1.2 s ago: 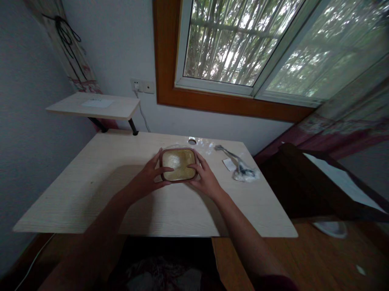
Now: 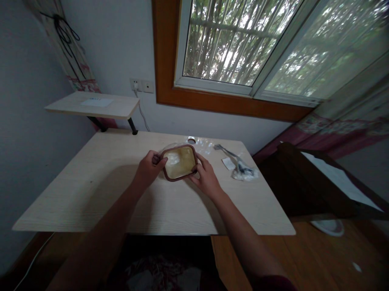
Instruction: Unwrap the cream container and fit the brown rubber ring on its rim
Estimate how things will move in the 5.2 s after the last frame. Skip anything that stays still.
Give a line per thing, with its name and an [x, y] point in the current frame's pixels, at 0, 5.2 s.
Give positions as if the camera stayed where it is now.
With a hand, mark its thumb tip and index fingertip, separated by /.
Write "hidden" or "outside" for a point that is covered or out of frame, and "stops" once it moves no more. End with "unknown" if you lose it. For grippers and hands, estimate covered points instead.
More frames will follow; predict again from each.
cream container: [180, 162] [190, 168]
brown rubber ring: [179, 162] [189, 170]
left hand: [167, 158]/[161, 159] [176, 171]/[170, 173]
right hand: [189, 175]/[191, 170] [177, 187]/[174, 184]

